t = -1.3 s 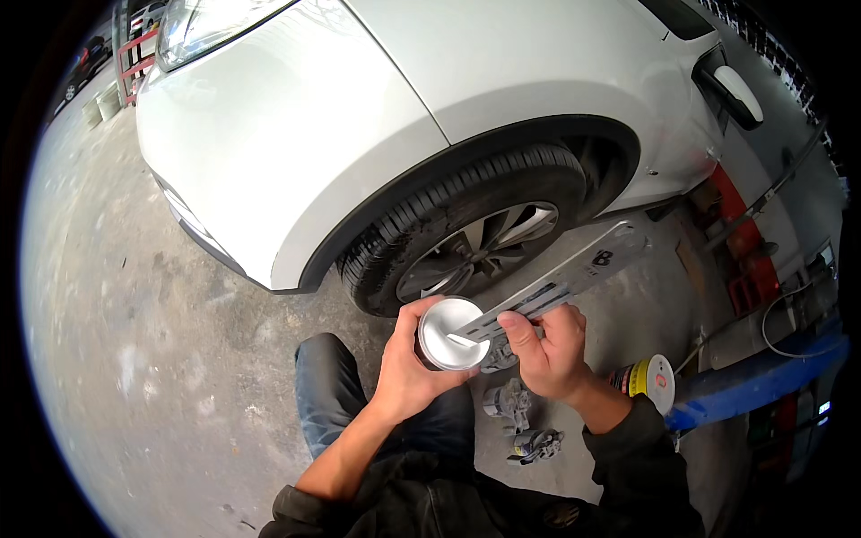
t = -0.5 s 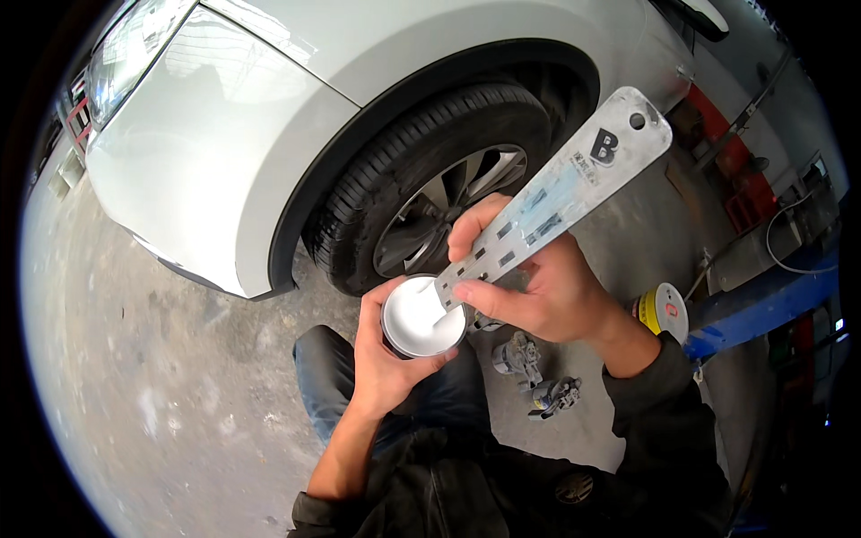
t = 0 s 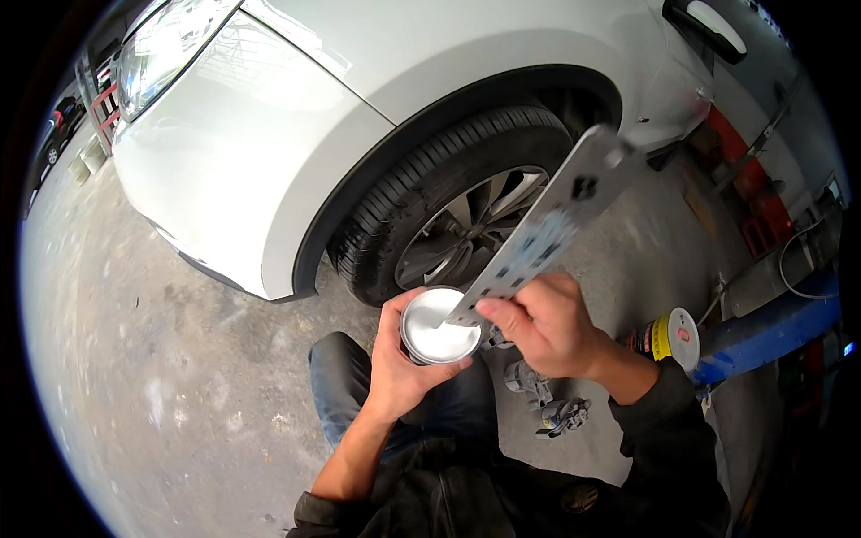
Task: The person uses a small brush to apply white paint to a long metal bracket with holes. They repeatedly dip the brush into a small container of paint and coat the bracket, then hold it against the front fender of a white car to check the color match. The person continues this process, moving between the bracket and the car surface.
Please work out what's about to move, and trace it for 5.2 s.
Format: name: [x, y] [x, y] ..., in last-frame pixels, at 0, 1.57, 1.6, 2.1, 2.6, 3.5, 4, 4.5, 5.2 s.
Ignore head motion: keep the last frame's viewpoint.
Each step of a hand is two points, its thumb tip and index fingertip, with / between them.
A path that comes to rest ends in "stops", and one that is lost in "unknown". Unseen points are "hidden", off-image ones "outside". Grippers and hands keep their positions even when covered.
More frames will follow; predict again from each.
cup of white paint: [440, 327] [428, 331] [430, 330] [426, 328] [452, 373] [430, 316] [425, 316] [418, 318] [409, 324]
long metal paint mixing stick: [541, 238] [559, 215] [560, 216] [550, 217] [527, 188] [523, 220] [505, 227] [508, 225] [536, 179]
left hand: [470, 362]/[427, 292] [462, 365]/[416, 297] [461, 366]/[416, 297] [460, 361]/[410, 295] [442, 430]/[463, 325] [460, 357]/[414, 282] [455, 353]/[409, 282] [448, 358]/[404, 283] [441, 364]/[395, 287]
right hand: [481, 295]/[493, 294] [501, 271]/[503, 267] [510, 258]/[511, 257] [489, 269]/[497, 273] [458, 354]/[443, 335] [460, 293]/[467, 287] [446, 290]/[452, 279] [451, 279]/[463, 277] [476, 242]/[482, 242]

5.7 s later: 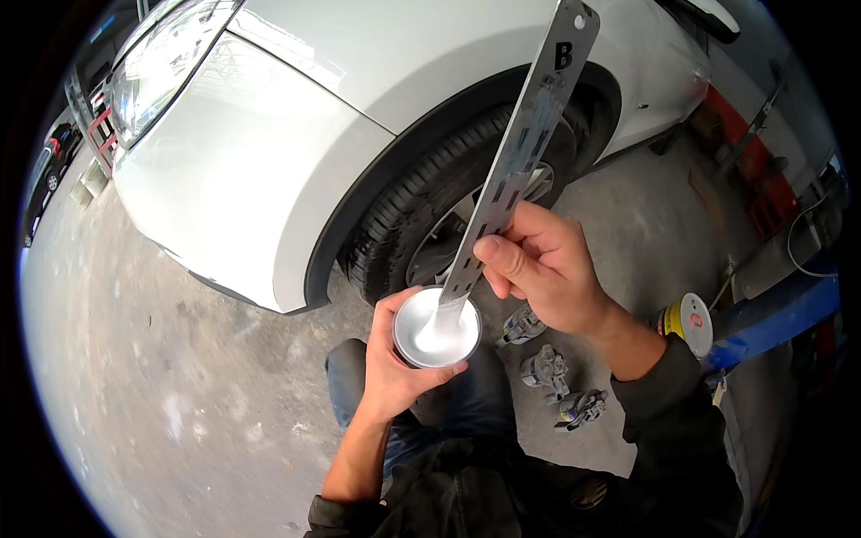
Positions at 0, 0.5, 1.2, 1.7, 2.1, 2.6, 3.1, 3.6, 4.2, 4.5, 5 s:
cup of white paint: [436, 328] [429, 317] [426, 335] [415, 329] [432, 300] [435, 310] [441, 313] [429, 311] [429, 314] [436, 303] [440, 288]
long metal paint mixing stick: [518, 161] [485, 219] [444, 144] [467, 177] [496, 174] [484, 208] [505, 201] [505, 165] [458, 193] [491, 164] [495, 170]
left hand: [466, 366]/[422, 293] [456, 360]/[418, 281] [433, 388]/[423, 287] [431, 383]/[411, 285] [464, 328]/[410, 270] [472, 344]/[421, 276] [474, 351]/[426, 279] [463, 347]/[415, 273] [468, 345]/[419, 272] [469, 342]/[420, 269] [478, 324]/[426, 247]
right hand: [476, 250]/[480, 257] [458, 296]/[447, 273] [433, 300]/[421, 281] [456, 276]/[465, 254] [461, 254]/[469, 246] [456, 284]/[459, 270] [468, 266]/[474, 259] [480, 251]/[502, 257] [460, 279]/[482, 279] [467, 252]/[478, 250] [464, 248]/[471, 234]

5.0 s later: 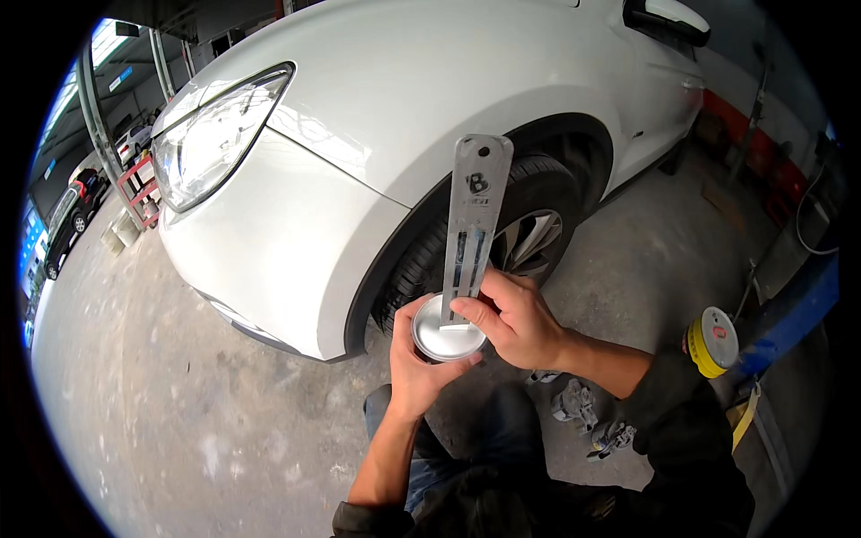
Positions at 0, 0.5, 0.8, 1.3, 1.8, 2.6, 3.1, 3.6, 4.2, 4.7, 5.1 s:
cup of white paint: [448, 331] [442, 331] [444, 330] [446, 337] [414, 272] [410, 258] [411, 258] [410, 257] [399, 260] stops
long metal paint mixing stick: [471, 235] [470, 236] [476, 234] [487, 198] [451, 142] [426, 144] [421, 155] [446, 126] [442, 122] [436, 116] [432, 113]
left hand: [481, 356]/[435, 299] [473, 358]/[427, 304] [474, 356]/[429, 301] [472, 370]/[435, 308] [442, 291]/[400, 245] [438, 272]/[394, 233] [440, 273]/[396, 233] [437, 269]/[393, 234] [428, 275]/[385, 241] [420, 270]/[380, 239] [413, 267]/[377, 237]
right hand: [454, 296]/[460, 285] [448, 292]/[450, 282] [453, 294]/[455, 289] [454, 275]/[469, 267] [439, 174]/[467, 190] [419, 186]/[441, 197] [412, 197]/[437, 206] [441, 122]/[461, 144] [449, 97]/[460, 122] [440, 95]/[445, 118] [434, 93]/[439, 117]

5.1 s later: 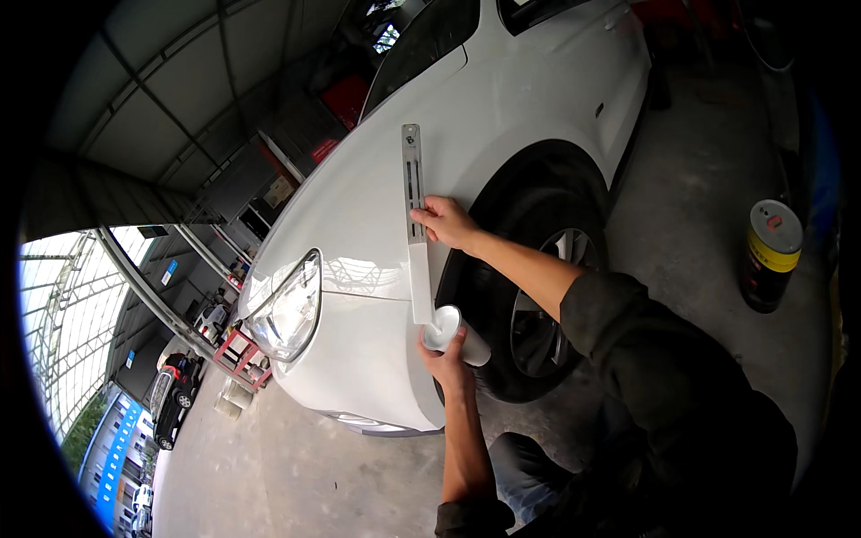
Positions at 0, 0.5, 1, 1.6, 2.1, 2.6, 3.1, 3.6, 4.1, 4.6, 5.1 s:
long metal paint mixing stick: [417, 225] [398, 278] [425, 226] [411, 236] [423, 234] [423, 233] [422, 228] [420, 222] [407, 265] [415, 226] [414, 223]
left hand: [461, 330]/[431, 321] [464, 324]/[432, 315] [476, 312]/[436, 312] [471, 327]/[428, 329] [476, 323]/[432, 327] [478, 324]/[434, 327] [477, 327]/[435, 326] [472, 323]/[434, 320] stops
right hand: [410, 212]/[424, 224] [417, 300]/[437, 293] [419, 225]/[435, 230] [404, 212]/[421, 225] [412, 203]/[416, 211] [413, 202]/[419, 213] [413, 205]/[430, 217] [413, 206]/[436, 216] [425, 294]/[444, 289] [409, 214]/[426, 224] [406, 211]/[422, 222]

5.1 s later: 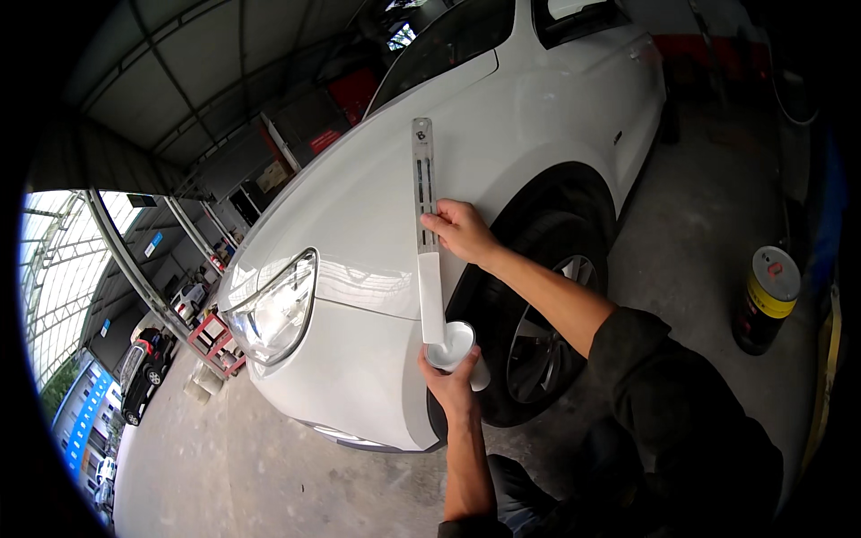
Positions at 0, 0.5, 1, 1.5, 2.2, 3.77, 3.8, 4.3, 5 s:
cup of white paint: [452, 348] [467, 373] [516, 423] [508, 441] [501, 398] [514, 407] stops
long metal paint mixing stick: [428, 231] [441, 303] [447, 323] [466, 342] [507, 316] [506, 313] [502, 325] [506, 310] [507, 318]
left hand: [476, 349]/[433, 337] [491, 381]/[453, 358] [520, 459]/[516, 396] [510, 480]/[513, 409] [528, 405]/[481, 387] [542, 423]/[496, 394] stops
right hand: [421, 218]/[437, 232] [456, 344]/[466, 340] [479, 403]/[473, 396] [487, 405]/[483, 396] [505, 375]/[515, 372] [501, 374]/[504, 365] [500, 385]/[505, 376] [503, 366]/[506, 359] [503, 377]/[509, 371]

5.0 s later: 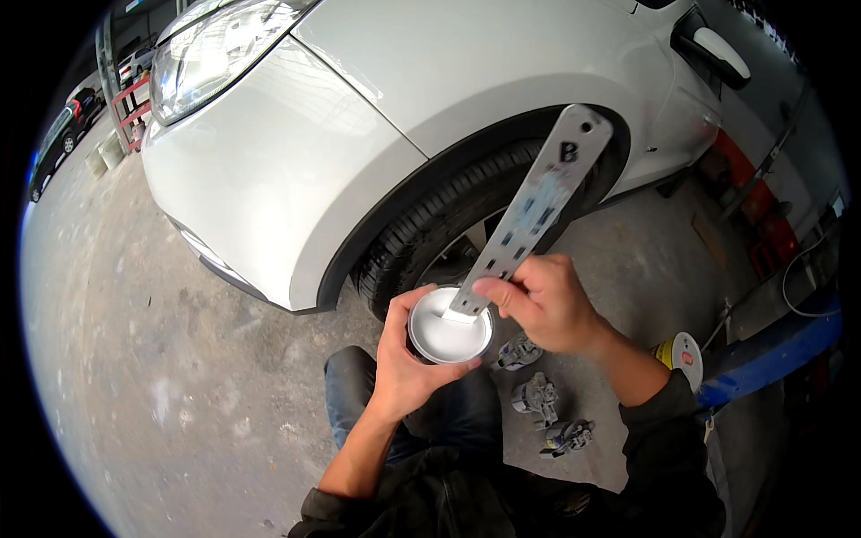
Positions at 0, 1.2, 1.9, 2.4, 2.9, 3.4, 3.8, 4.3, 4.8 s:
cup of white paint: [449, 325] [449, 328] [458, 339] [450, 332] [454, 344] [445, 382] [441, 392] [450, 412] [424, 371]
long metal paint mixing stick: [530, 213] [570, 211] [494, 194] [457, 188] [421, 191] [335, 246] [352, 243] [375, 254] [455, 218]
left hand: [478, 363]/[435, 292] [476, 366]/[433, 293] [484, 378]/[447, 299] [485, 367]/[436, 294] [481, 394]/[443, 305] [444, 436]/[468, 343] [429, 446]/[465, 358] [415, 466]/[483, 382] [421, 423]/[436, 331]
right hand: [480, 284]/[487, 280] [510, 259]/[517, 264] [470, 269]/[469, 271] [464, 383]/[455, 317] [434, 387]/[435, 331] [444, 427]/[424, 361] [493, 335]/[461, 269] [423, 367]/[427, 352] [445, 304]/[479, 300]

